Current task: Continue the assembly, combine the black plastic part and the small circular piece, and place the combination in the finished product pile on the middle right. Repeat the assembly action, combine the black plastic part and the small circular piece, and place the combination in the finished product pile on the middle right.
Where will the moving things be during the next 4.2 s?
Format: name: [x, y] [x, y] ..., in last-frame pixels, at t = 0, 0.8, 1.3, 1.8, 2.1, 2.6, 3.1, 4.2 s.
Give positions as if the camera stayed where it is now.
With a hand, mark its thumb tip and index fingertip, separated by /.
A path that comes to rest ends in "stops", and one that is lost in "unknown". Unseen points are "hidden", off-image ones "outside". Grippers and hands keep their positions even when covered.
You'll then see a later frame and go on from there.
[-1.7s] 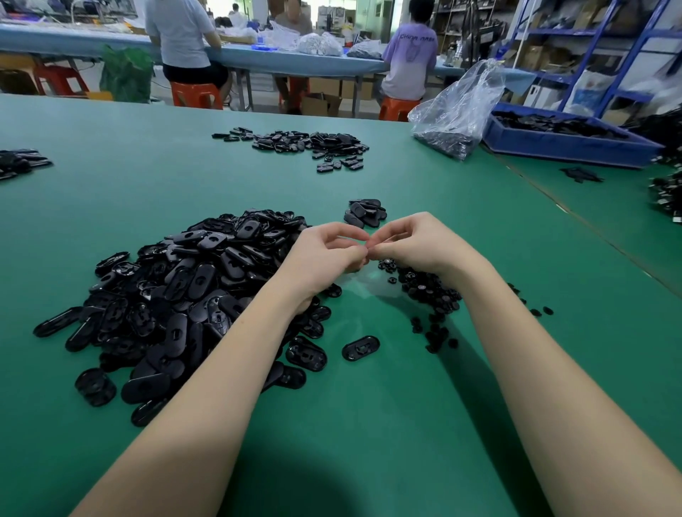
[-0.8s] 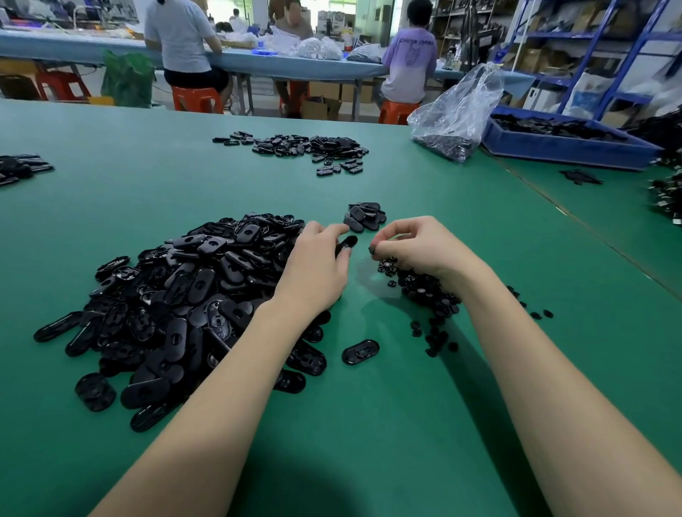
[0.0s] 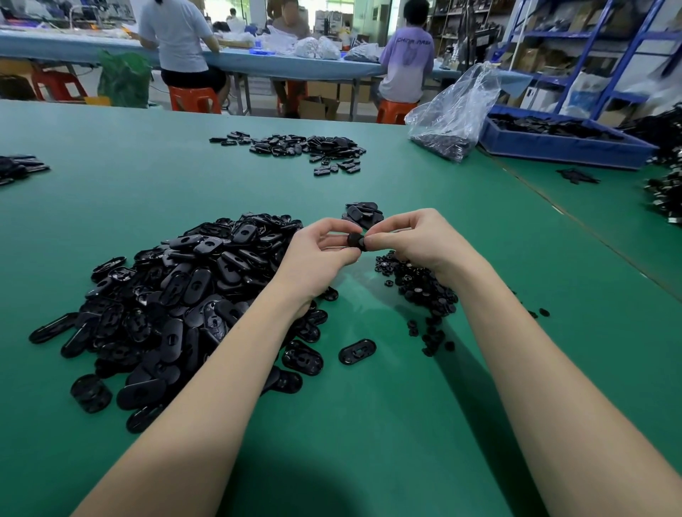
black oval plastic part: [357, 241] [354, 240] [352, 242] [349, 243] [353, 242] [372, 223] [365, 210] hidden
black oval plastic part: [327, 294] [327, 294] [327, 294] [327, 294] [327, 294] [327, 294] [327, 294] [339, 271]
left hand: [357, 255]/[361, 233] [355, 246]/[357, 236] [355, 254]/[358, 241] [354, 253]/[354, 242] [348, 248]/[348, 231] [347, 242]/[347, 241] [343, 239]/[346, 240] [333, 228]/[337, 232]
right hand: [363, 241]/[366, 240] [357, 239]/[364, 241] [359, 248]/[369, 249] [355, 249]/[367, 249] [361, 252]/[360, 237] [378, 224]/[382, 222] [370, 206]/[375, 201] [351, 270]/[350, 272]

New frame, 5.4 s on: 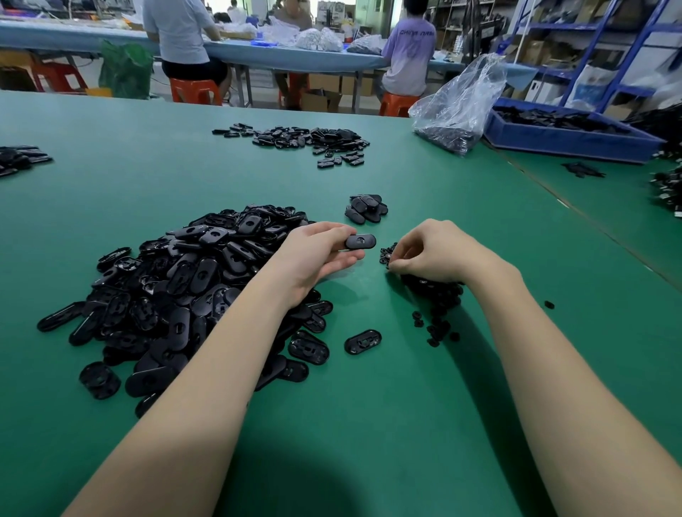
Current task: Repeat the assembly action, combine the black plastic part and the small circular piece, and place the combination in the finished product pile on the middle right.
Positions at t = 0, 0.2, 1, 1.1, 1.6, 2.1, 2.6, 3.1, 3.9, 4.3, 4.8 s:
black oval plastic part: [360, 242] [359, 241] [364, 238] [364, 236] [365, 225] [363, 225] [365, 228] [367, 220] [359, 230] [361, 237] [356, 230]
small black round piece: hidden [383, 252] [378, 235] [380, 232] hidden hidden hidden hidden hidden hidden hidden
left hand: [350, 231]/[354, 233] [352, 238]/[349, 237] [361, 243]/[359, 227] [360, 241]/[355, 226] [365, 237]/[354, 221] [370, 236]/[355, 223] [373, 239]/[358, 225] [368, 231]/[361, 215] [362, 240]/[358, 225] [362, 247]/[358, 236] [353, 237]/[345, 225]
right hand: [389, 265]/[391, 268] [386, 244]/[387, 253] [380, 229]/[374, 230] [385, 228]/[376, 228] [378, 222]/[377, 221] [372, 220]/[373, 220] [371, 226]/[374, 225] [372, 223]/[373, 223] [367, 235]/[375, 233] [368, 242]/[374, 239] [364, 238]/[364, 223]

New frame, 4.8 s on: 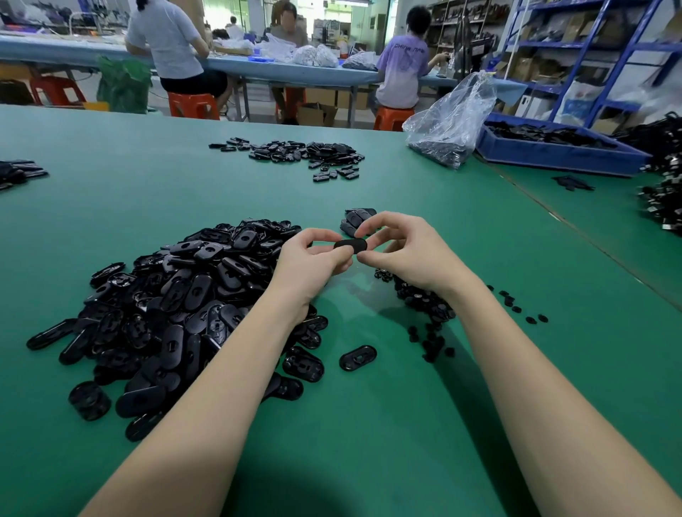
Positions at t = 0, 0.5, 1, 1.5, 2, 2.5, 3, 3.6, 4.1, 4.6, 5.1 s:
black oval plastic part: [351, 245] [372, 220] [365, 214] hidden hidden hidden hidden hidden hidden hidden hidden
black oval plastic part: [358, 358] [358, 358] [358, 358] [358, 358] [368, 351] [377, 352] [373, 347] [360, 262] [356, 253] [361, 256] [364, 254]
small black round piece: hidden hidden hidden hidden hidden hidden hidden [413, 332] [413, 332] [369, 267] hidden
left hand: [348, 252]/[341, 240] [363, 279]/[364, 277] [357, 276]/[364, 275] [350, 274]/[365, 275] [356, 274]/[365, 273] [362, 268]/[372, 271] [361, 272]/[373, 275] [362, 263]/[366, 263] [348, 251]/[363, 248] [354, 271]/[364, 246] [357, 265]/[358, 244]
right hand: [359, 253]/[359, 238] [378, 220]/[381, 216] [368, 206]/[373, 202] [374, 292]/[374, 294] [366, 342]/[364, 334] [371, 340]/[371, 334] [374, 332]/[373, 330] [385, 279]/[385, 279] [409, 332]/[404, 325] [373, 271]/[373, 269] [370, 256]/[375, 251]

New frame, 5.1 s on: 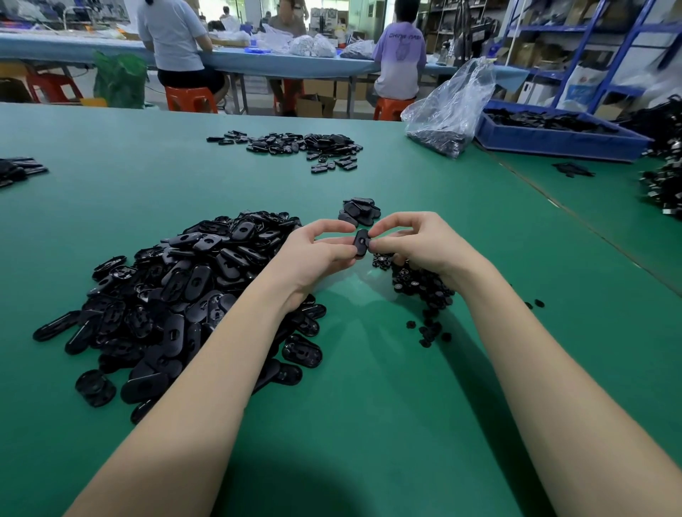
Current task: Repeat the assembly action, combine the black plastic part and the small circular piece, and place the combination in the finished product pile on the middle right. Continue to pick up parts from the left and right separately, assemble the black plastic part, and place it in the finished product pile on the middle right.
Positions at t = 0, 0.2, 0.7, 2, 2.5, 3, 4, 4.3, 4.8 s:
black oval plastic part: [361, 243] [362, 243] [363, 247] [358, 251] [355, 249] [355, 254] [363, 205] hidden hidden
left hand: [354, 254]/[355, 233] [354, 256]/[357, 232] [356, 259]/[362, 239] [354, 256]/[358, 248] [358, 259]/[360, 248] [358, 260]/[357, 251] [351, 211]/[354, 211] [358, 214]/[358, 210] [344, 254]/[330, 242]
right hand: [367, 245]/[372, 240] [369, 245]/[371, 241] [375, 241]/[370, 241] [360, 252]/[367, 254] [364, 254]/[371, 258] [360, 258]/[371, 259] [407, 228]/[407, 232] [403, 233]/[402, 236] [385, 251]/[387, 256]

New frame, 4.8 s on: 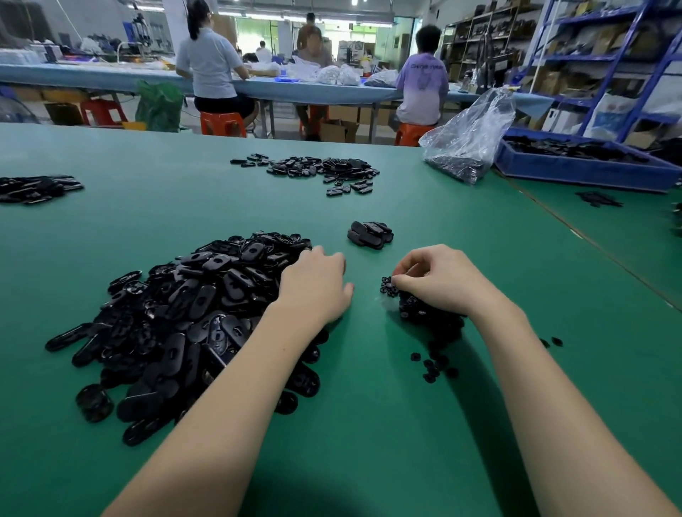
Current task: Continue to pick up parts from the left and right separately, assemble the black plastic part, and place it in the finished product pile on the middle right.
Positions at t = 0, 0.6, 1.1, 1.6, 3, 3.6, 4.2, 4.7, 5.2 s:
black oval plastic part: hidden [348, 266] [364, 269] [368, 262] [364, 265] [364, 270] [373, 223] hidden hidden
left hand: [351, 279]/[339, 266] [346, 268]/[357, 253] [359, 263]/[362, 254] [362, 270]/[363, 252] [368, 270]/[365, 259] [359, 274]/[369, 266] [367, 223]/[375, 216] [377, 215]/[368, 206] [334, 281]/[341, 269]
right hand: [393, 277]/[395, 282] [394, 277]/[385, 274] [387, 268]/[388, 268] [377, 264]/[378, 263] [373, 269]/[380, 271] [379, 263]/[377, 266] [399, 277]/[399, 260] [400, 277]/[398, 264] [393, 282]/[392, 274]

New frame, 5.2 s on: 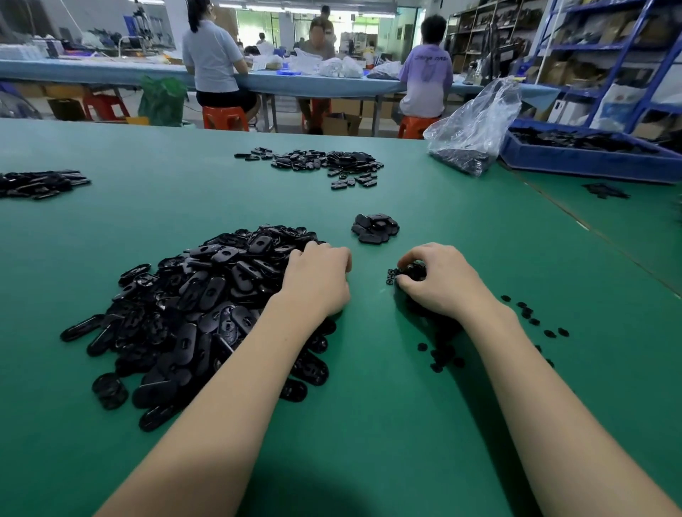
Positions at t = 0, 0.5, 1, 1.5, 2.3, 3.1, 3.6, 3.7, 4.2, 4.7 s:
black oval plastic part: hidden [356, 270] [359, 264] [365, 258] [373, 260] [364, 260] [364, 261] [364, 260] [374, 258] [377, 205]
left hand: [341, 273]/[347, 261] [357, 262]/[365, 254] [356, 280]/[366, 248] [358, 276]/[358, 258] [363, 275]/[372, 261] [366, 269]/[369, 258] [367, 269]/[368, 259] [368, 266]/[369, 258] [366, 265]/[372, 253] [372, 206]/[371, 199]
right hand: [399, 274]/[398, 266] [394, 278]/[384, 278] [383, 260]/[377, 259] [376, 254]/[376, 255] [377, 260]/[381, 251] [373, 264]/[378, 263] [369, 267]/[377, 265] [367, 265]/[378, 263] [396, 252]/[394, 254] [409, 251]/[408, 255]

